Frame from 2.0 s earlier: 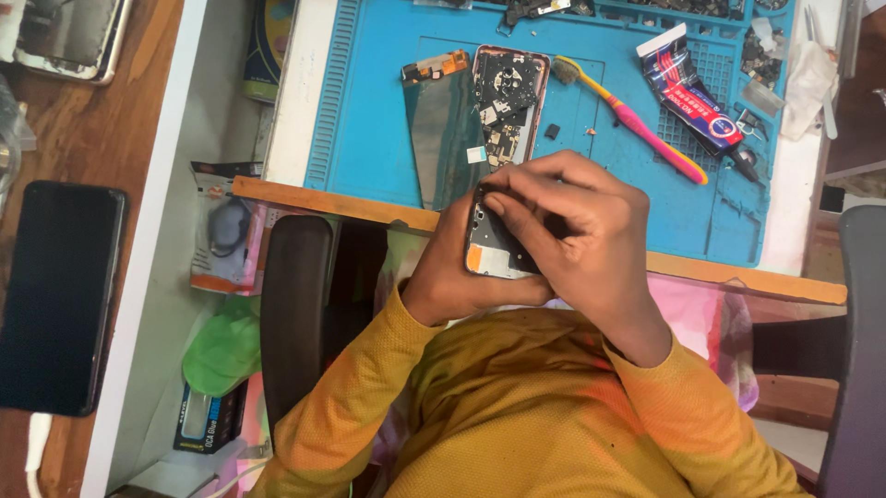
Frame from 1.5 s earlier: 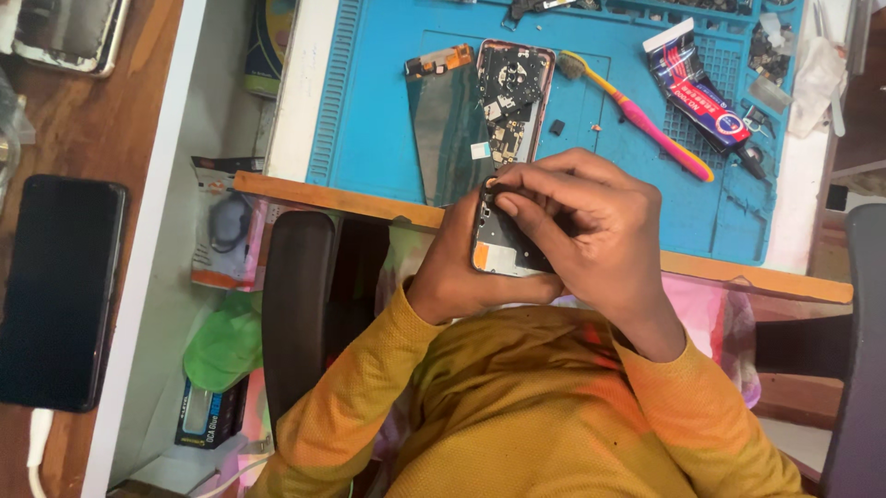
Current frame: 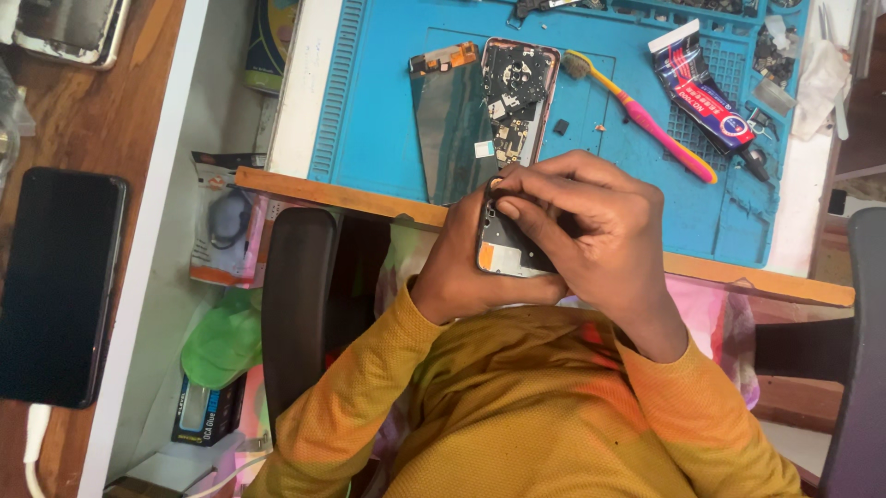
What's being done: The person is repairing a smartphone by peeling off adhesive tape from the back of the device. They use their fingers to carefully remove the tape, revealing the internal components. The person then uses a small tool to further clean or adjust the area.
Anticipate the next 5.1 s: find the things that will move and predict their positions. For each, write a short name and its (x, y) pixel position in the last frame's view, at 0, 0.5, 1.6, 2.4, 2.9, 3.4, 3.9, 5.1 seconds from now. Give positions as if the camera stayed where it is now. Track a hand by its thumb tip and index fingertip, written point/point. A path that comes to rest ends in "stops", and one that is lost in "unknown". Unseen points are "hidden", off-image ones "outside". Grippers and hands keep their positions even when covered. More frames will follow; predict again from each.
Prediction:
smartphone frame with black pad: (518, 243) (517, 243) (516, 240) (519, 239) (515, 241) (519, 241) (501, 246) (563, 234)
left hand: (558, 290)/(550, 213) (556, 289)/(548, 211) (558, 284)/(554, 200) (558, 282)/(549, 210) (555, 285)/(549, 211) (555, 285)/(546, 213) (548, 288)/(538, 201) (575, 293)/(573, 203)
right hand: (508, 202)/(507, 174) (506, 203)/(507, 174) (503, 207)/(501, 178) (506, 201)/(503, 176) (500, 211)/(498, 186) (505, 205)/(501, 181) (491, 210)/(497, 181) unknown

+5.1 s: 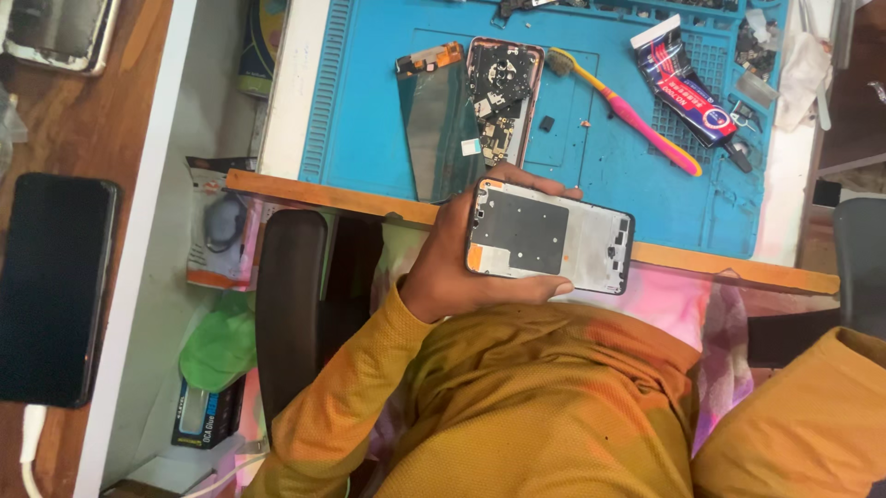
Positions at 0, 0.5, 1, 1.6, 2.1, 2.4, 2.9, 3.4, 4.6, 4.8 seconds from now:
smartphone frame with black pad: (550, 237) (551, 238) (550, 240) (510, 248) (503, 253) (503, 253) (508, 251) (501, 257) (510, 253) (510, 252)
small dark scraping tool: hidden hidden (593, 181) (505, 194) (506, 196) (511, 195) (534, 202) (506, 201) (524, 202) (522, 201)
left hand: (563, 295)/(559, 206) (562, 296)/(556, 200) (566, 303)/(551, 203) (554, 298)/(538, 203) (562, 301)/(538, 200) (571, 298)/(544, 208) (572, 300)/(549, 210) (571, 301)/(545, 214) (570, 299)/(547, 207) (570, 296)/(543, 214)

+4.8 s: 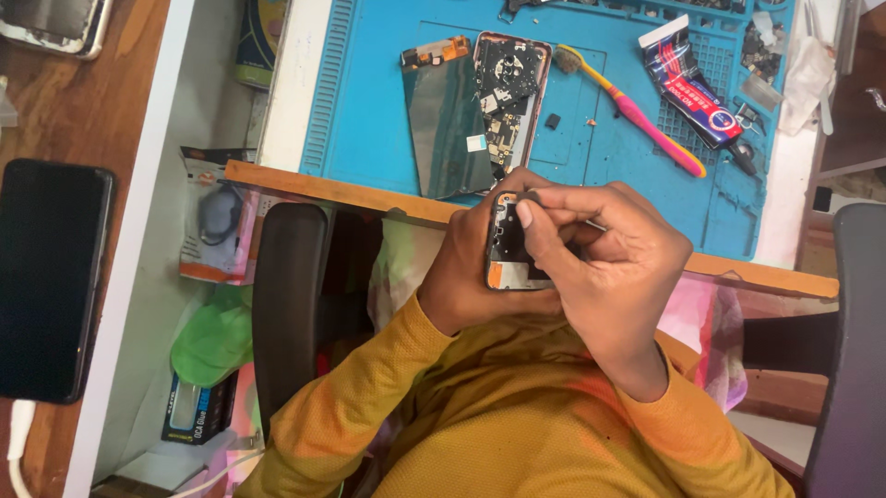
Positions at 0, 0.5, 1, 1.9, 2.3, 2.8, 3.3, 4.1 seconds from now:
smartphone frame with black pad: (515, 249) (518, 249) (522, 248) (566, 235) (571, 234) (563, 237) (522, 241) (525, 248)
left hand: (575, 294)/(549, 211) (572, 299)/(554, 210) (571, 299)/(555, 214) (578, 293)/(565, 196) (589, 301)/(566, 151) (579, 302)/(567, 193) (568, 291)/(552, 210) (566, 293)/(551, 207)
right hand: (529, 213)/(539, 194) (537, 215)/(550, 203) (542, 210)/(557, 199) (819, 203)/(819, 201) (824, 224)/(826, 220) (610, 194)/(615, 172) (528, 211)/(530, 185) (530, 222)/(526, 195)

